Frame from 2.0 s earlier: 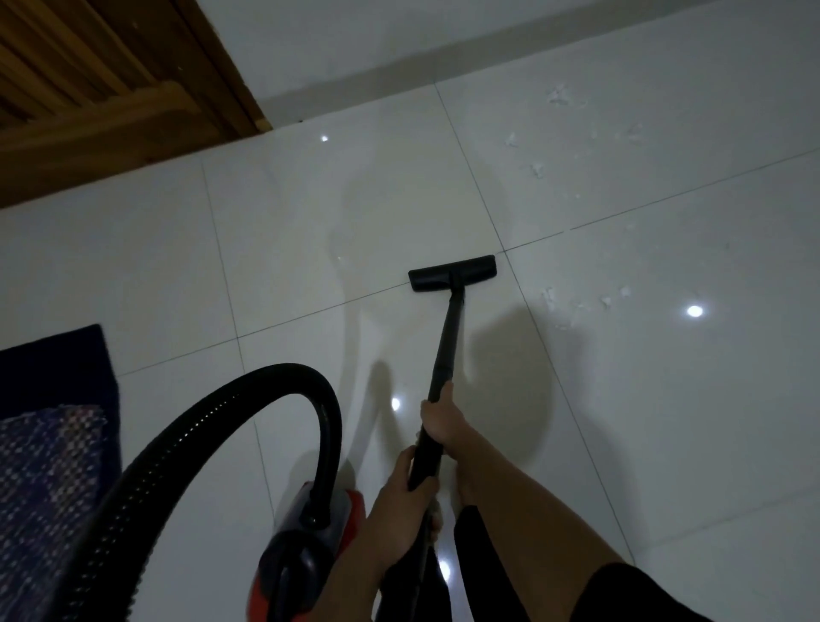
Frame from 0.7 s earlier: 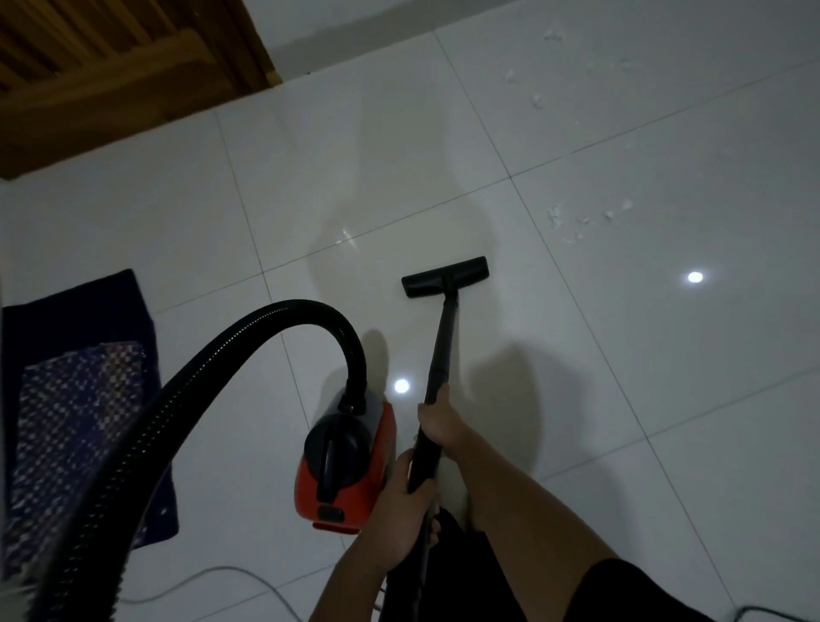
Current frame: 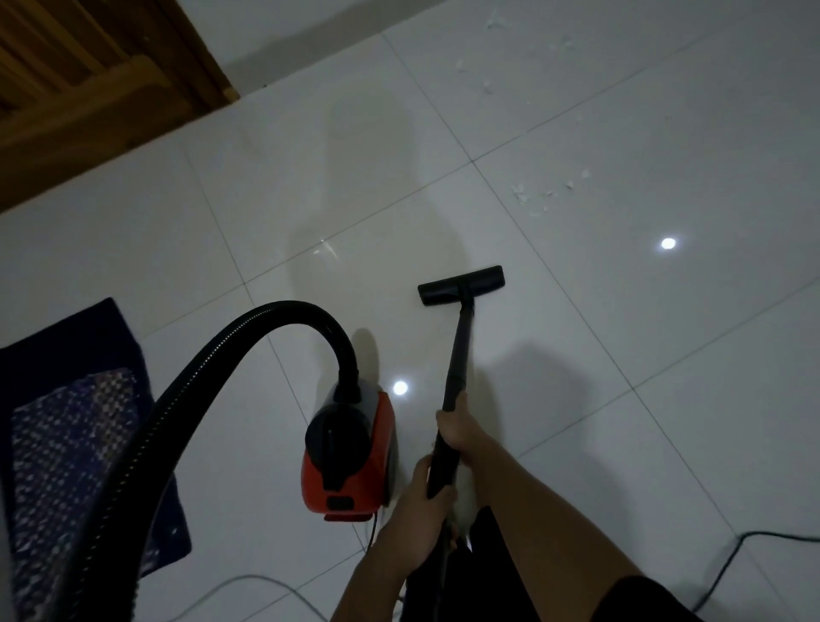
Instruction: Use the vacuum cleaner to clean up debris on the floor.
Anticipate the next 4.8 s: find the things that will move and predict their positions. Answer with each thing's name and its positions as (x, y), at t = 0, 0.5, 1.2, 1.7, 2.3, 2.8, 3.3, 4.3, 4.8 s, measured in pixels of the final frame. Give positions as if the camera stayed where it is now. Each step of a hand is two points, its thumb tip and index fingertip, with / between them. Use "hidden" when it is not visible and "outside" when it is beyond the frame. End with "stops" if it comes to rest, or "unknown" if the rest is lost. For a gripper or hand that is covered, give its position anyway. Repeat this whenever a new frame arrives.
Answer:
black vacuum wand with floor nozzle and hose: (456, 378) (507, 356) (572, 279) (556, 246) (531, 208) (548, 194) (551, 180) (505, 105) (488, 76)
left hand: (454, 489)/(457, 458) (509, 454)/(507, 423) (590, 361)/(589, 341) (575, 315)/(553, 302) (541, 270)/(538, 253) (562, 251)/(560, 229) (564, 233)/(559, 218) (525, 139)/(513, 136) (507, 111)/(498, 100)
right hand: (435, 415)/(460, 387) (485, 386)/(507, 364) (545, 317)/(565, 298) (535, 279)/(553, 263) (513, 243)/(533, 230) (525, 232)/(545, 221) (530, 218)/(547, 207) (493, 140)/(509, 132) (478, 113)/(492, 106)

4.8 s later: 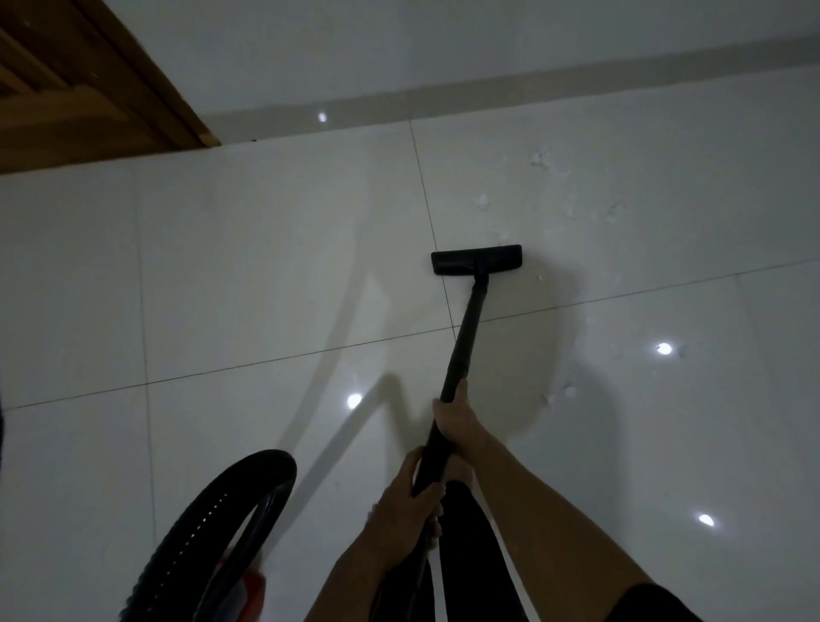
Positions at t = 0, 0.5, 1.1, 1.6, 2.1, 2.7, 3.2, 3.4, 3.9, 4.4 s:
black vacuum wand with floor nozzle and hose: (457, 367) (455, 336) (452, 301) (453, 263) (438, 220) (431, 198) (427, 187) (431, 197) (460, 240) (498, 281)
left hand: (443, 484)/(444, 447) (446, 443)/(450, 408) (441, 401)/(438, 369) (446, 351)/(441, 323) (430, 289)/(419, 270) (411, 269)/(409, 246) (406, 258)/(406, 238) (414, 269)/(412, 245) (459, 320)/(453, 293) (502, 374)/(492, 345)
right hand: (432, 402)/(461, 376) (433, 369)/(460, 345) (431, 335)/(456, 314) (433, 297)/(457, 280) (420, 255)/(446, 241) (412, 229)/(439, 218) (406, 222)/(435, 210) (412, 234)/(440, 220) (437, 280)/(465, 261) (477, 317)/(498, 293)

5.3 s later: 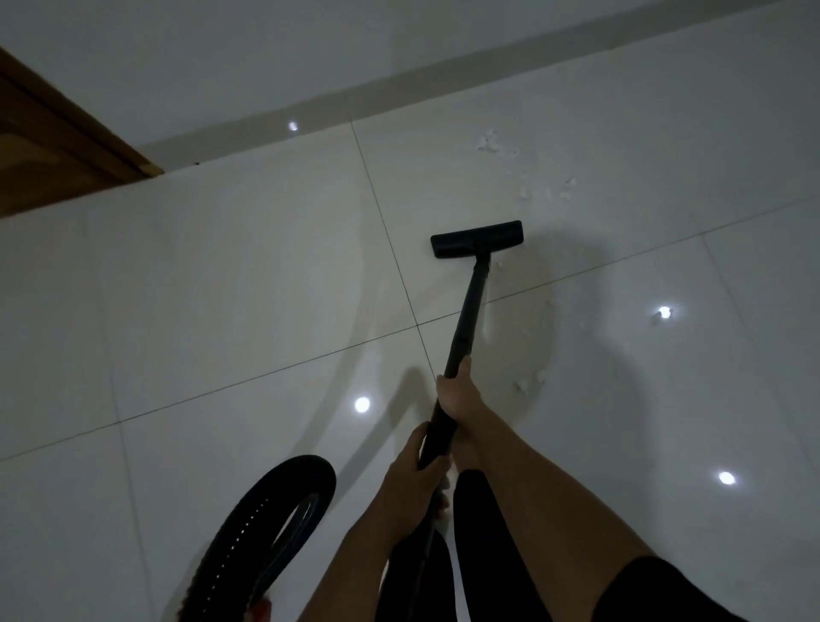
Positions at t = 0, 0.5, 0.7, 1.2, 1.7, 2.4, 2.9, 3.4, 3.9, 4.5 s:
black vacuum wand with floor nozzle and hose: (461, 345) (492, 380) (502, 403) (494, 456) (468, 537) outside outside outside outside (520, 607)
left hand: (451, 459)/(449, 423) (460, 499)/(465, 464) (467, 526)/(474, 485) (444, 590)/(454, 543) outside outside outside outside outside outside
right hand: (438, 377)/(468, 352) (458, 407)/(493, 385) (467, 428)/(501, 407) (457, 477)/(496, 455) (426, 548)/(471, 527) outside outside outside outside/(501, 600) (468, 618)/(510, 590)

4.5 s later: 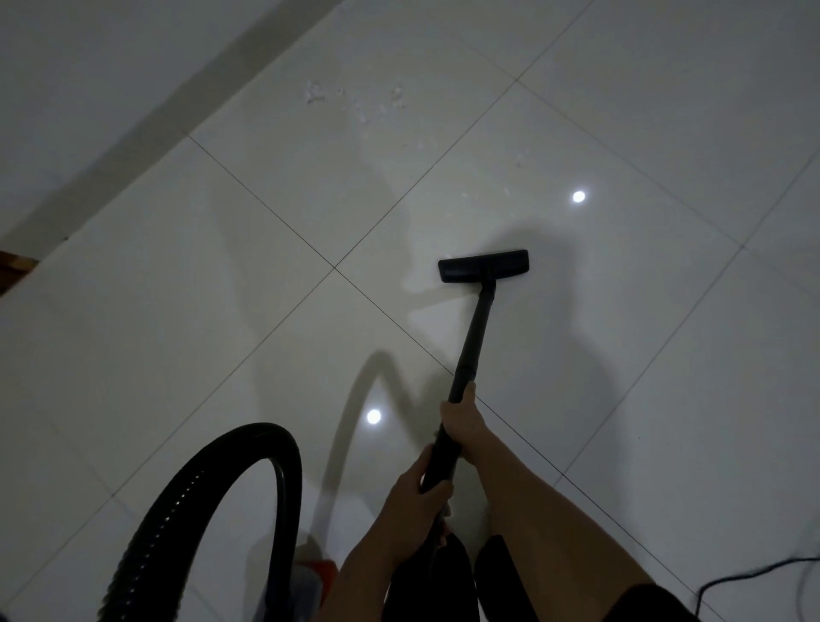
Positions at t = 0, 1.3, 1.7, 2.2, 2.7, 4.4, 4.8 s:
black vacuum wand with floor nozzle and hose: (466, 369) (471, 340) (455, 344) (462, 343) (523, 317) (555, 282) (559, 327)
left hand: (448, 484)/(439, 436) (466, 450)/(462, 404) (451, 457)/(445, 410) (458, 450)/(460, 409) (540, 423)/(532, 387) (545, 380)/(542, 349) unknown
right hand: (440, 408)/(469, 379) (450, 380)/(473, 348) (436, 384)/(459, 352) (442, 381)/(466, 351) (503, 360)/(522, 329) (527, 318)/(551, 297) (531, 359)/(561, 338)

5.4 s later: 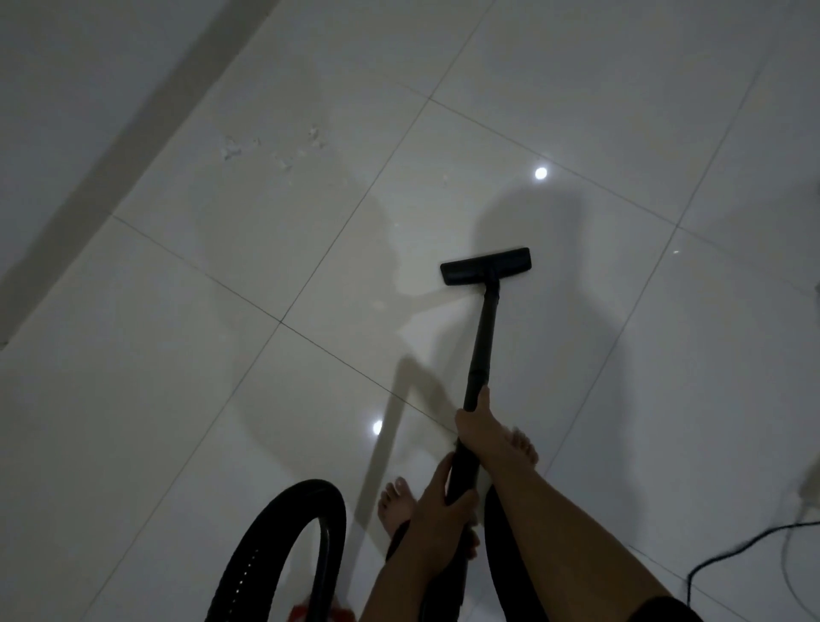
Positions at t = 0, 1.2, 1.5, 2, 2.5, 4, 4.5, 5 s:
black vacuum wand with floor nozzle and hose: (478, 375) (436, 283) (445, 269) (463, 246) (459, 262) (366, 190) (341, 182) (294, 174)
left hand: (482, 493)/(468, 448) (456, 377)/(434, 346) (470, 359)/(450, 329) (504, 325)/(474, 309) (516, 337)/(489, 313) (399, 245)/(380, 233) (375, 237)/(353, 221) (319, 230)/(293, 212)
right hand: (460, 415)/(486, 380) (430, 330)/(447, 295) (441, 318)/(459, 284) (465, 294)/(472, 259) (469, 310)/(468, 274) (380, 238)/(385, 207) (355, 230)/(362, 201) (308, 222)/(318, 194)

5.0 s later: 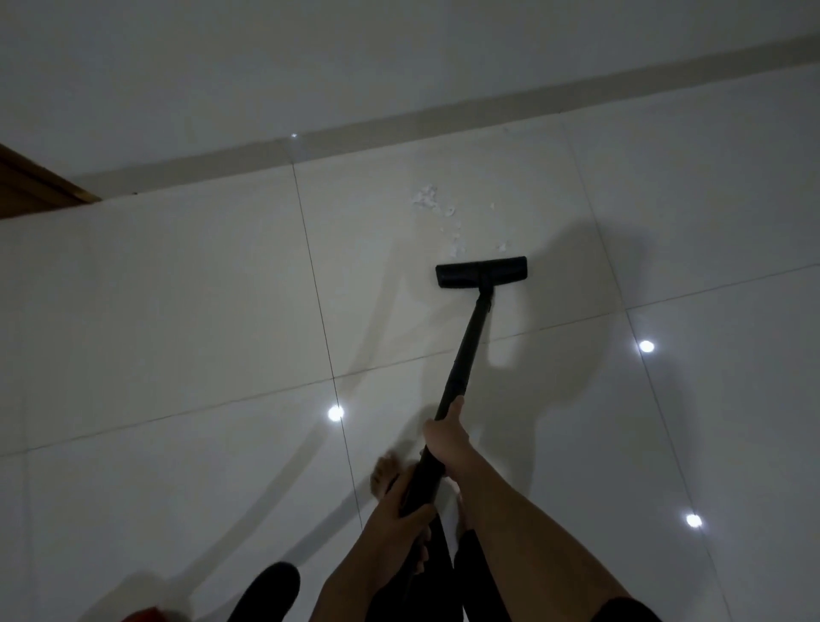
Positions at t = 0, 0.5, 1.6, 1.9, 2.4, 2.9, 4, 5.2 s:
black vacuum wand with floor nozzle and hose: (456, 383) (433, 360) (475, 349) (471, 335) (424, 320) (386, 289) (325, 252) (362, 262)
left hand: (430, 509)/(424, 452) (391, 475)/(385, 426) (442, 443)/(438, 403) (441, 436)/(435, 398) (389, 422)/(387, 384) (344, 383)/(348, 348) (259, 334)/(274, 301) (300, 343)/(315, 309)
right hand: (428, 426)/(459, 392) (401, 403)/(439, 376) (446, 397)/(486, 370) (448, 368)/(479, 346) (393, 356)/(430, 334) (364, 323)/(399, 305) (295, 284)/(338, 273) (328, 297)/(373, 282)

